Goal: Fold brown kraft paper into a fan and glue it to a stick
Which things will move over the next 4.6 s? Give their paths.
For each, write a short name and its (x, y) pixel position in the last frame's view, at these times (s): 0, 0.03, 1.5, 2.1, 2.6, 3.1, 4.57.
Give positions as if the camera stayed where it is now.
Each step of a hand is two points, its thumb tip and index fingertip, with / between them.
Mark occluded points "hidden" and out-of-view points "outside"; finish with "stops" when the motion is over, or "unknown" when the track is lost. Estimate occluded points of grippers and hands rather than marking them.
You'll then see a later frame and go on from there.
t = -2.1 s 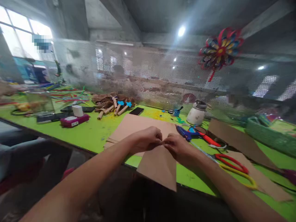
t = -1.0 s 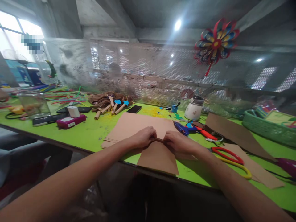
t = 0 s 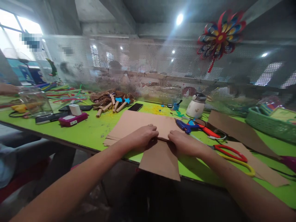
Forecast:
pleated brown kraft paper sheet: (160, 158) (160, 158) (167, 153) (168, 154) (170, 154) (170, 153) (157, 150)
left hand: (156, 140)/(156, 142) (156, 140)/(155, 142) (164, 132)/(160, 137) (165, 135)/(161, 139) (161, 136)/(158, 140) (161, 133)/(156, 137) (156, 115)/(161, 124)
right hand: (173, 145)/(172, 144) (173, 145)/(172, 144) (169, 129)/(166, 130) (168, 131)/(171, 135) (169, 132)/(172, 136) (175, 131)/(173, 135) (170, 133)/(169, 136)

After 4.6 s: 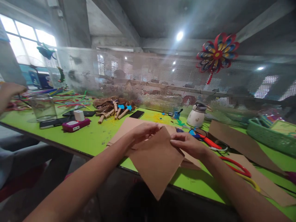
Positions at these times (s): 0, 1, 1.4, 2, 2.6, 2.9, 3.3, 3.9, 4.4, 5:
pleated brown kraft paper sheet: (158, 159) (163, 167) (162, 164) (163, 163) (163, 163) (163, 164) (162, 162) (161, 159) (161, 160) (162, 164)
left hand: (158, 123)/(162, 133) (162, 145)/(161, 145) (160, 145)/(160, 145) (157, 147)/(160, 148) (149, 149)/(156, 147) (152, 148)/(154, 147) (154, 143)/(157, 143) (164, 139)/(158, 144) (165, 141)/(161, 146) (162, 145)/(160, 148)
right hand: (172, 143)/(170, 145) (163, 145)/(164, 148) (165, 148)/(165, 149) (170, 149)/(170, 150) (173, 152)/(172, 151) (172, 152)/(172, 153) (171, 151)/(170, 152) (172, 147)/(170, 145) (169, 140)/(170, 147) (169, 146)/(174, 152)

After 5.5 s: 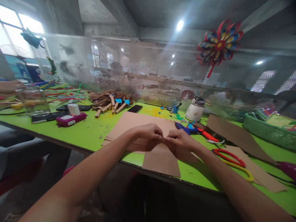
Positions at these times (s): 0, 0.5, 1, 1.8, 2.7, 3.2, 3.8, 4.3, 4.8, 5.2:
pleated brown kraft paper sheet: (161, 158) (158, 157) (159, 155) (158, 152) (170, 159) (166, 157) (163, 160) (164, 152) (163, 154) (164, 157)
left hand: (162, 140)/(162, 142) (155, 140)/(156, 140) (153, 138)/(154, 139) (152, 136)/(153, 135) (167, 144)/(168, 145) (162, 122)/(163, 129) (162, 143)/(162, 143) (159, 141)/(160, 140) (153, 140)/(158, 142) (150, 142)/(158, 142)
right hand: (166, 140)/(168, 145) (167, 142)/(168, 146) (170, 143)/(169, 145) (171, 142)/(171, 143) (175, 144)/(171, 141) (169, 139)/(168, 142) (165, 142)/(165, 144) (169, 143)/(168, 145) (173, 144)/(171, 145) (178, 145)/(175, 146)

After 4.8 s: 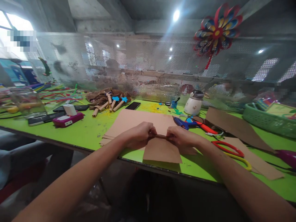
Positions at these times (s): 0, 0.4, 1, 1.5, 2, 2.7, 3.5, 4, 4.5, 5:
pleated brown kraft paper sheet: (161, 149) (162, 152) (162, 152) (156, 147) (158, 148) (163, 149) (165, 150) (164, 148) (168, 148) (162, 142)
left hand: (151, 136)/(157, 138) (148, 138)/(156, 138) (154, 138)/(156, 139) (157, 130)/(149, 136) (158, 131)/(153, 137) (159, 132)/(157, 137) (157, 134)/(156, 138) (158, 131)/(151, 136) (160, 130)/(154, 136) unknown
right hand: (171, 139)/(169, 140) (176, 140)/(173, 141) (170, 139)/(170, 141) (163, 135)/(163, 136) (162, 133)/(161, 131) (164, 129)/(170, 136) (166, 133)/(169, 138) (170, 131)/(175, 136) (172, 136)/(162, 124) (168, 129)/(165, 134)

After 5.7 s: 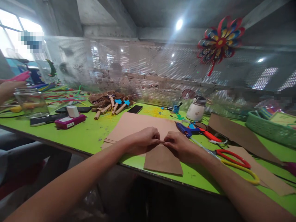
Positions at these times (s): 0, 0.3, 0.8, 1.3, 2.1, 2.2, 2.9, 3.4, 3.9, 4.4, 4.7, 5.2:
pleated brown kraft paper sheet: (163, 158) (163, 158) (162, 155) (163, 156) (161, 157) (162, 157) (161, 153) (159, 153) (164, 151) (165, 154) stops
left hand: (160, 142)/(159, 143) (161, 142)/(161, 143) (155, 142)/(157, 142) (152, 143)/(157, 144) (152, 142)/(153, 145) (152, 143)/(153, 144) (154, 137)/(156, 137) (164, 135)/(156, 141) (167, 137)/(162, 142) (166, 137)/(163, 141) (165, 138)/(165, 141) (164, 140)/(164, 141)
right hand: (164, 144)/(164, 145) (164, 144)/(164, 145) (172, 145)/(170, 146) (173, 147)/(174, 147) (169, 146)/(171, 147) (169, 146)/(170, 147) (173, 145)/(171, 145) (173, 140)/(169, 141) (172, 136)/(170, 137) (169, 134)/(168, 139) (169, 136)/(171, 142) (170, 141)/(167, 141)

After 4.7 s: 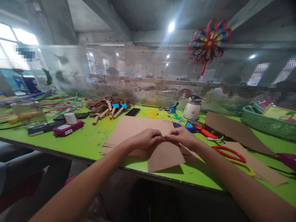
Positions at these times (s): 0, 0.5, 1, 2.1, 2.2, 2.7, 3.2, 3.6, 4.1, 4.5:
pleated brown kraft paper sheet: (165, 155) (163, 155) (165, 153) (164, 151) (164, 150) (170, 141) (156, 138) (162, 159) (160, 157) (160, 154)
left hand: (162, 139)/(162, 142) (161, 141)/(162, 142) (157, 140)/(159, 141) (154, 140)/(151, 143) (154, 139)/(151, 143) (155, 136)/(153, 140) unknown
right hand: (166, 137)/(168, 142) (167, 142)/(164, 142) (168, 138)/(166, 141) (174, 139)/(174, 145) (173, 139)/(172, 144) (178, 128)/(170, 122) (170, 139)/(165, 141) (164, 144)/(166, 149) (161, 143)/(160, 146) (162, 145)/(161, 145)

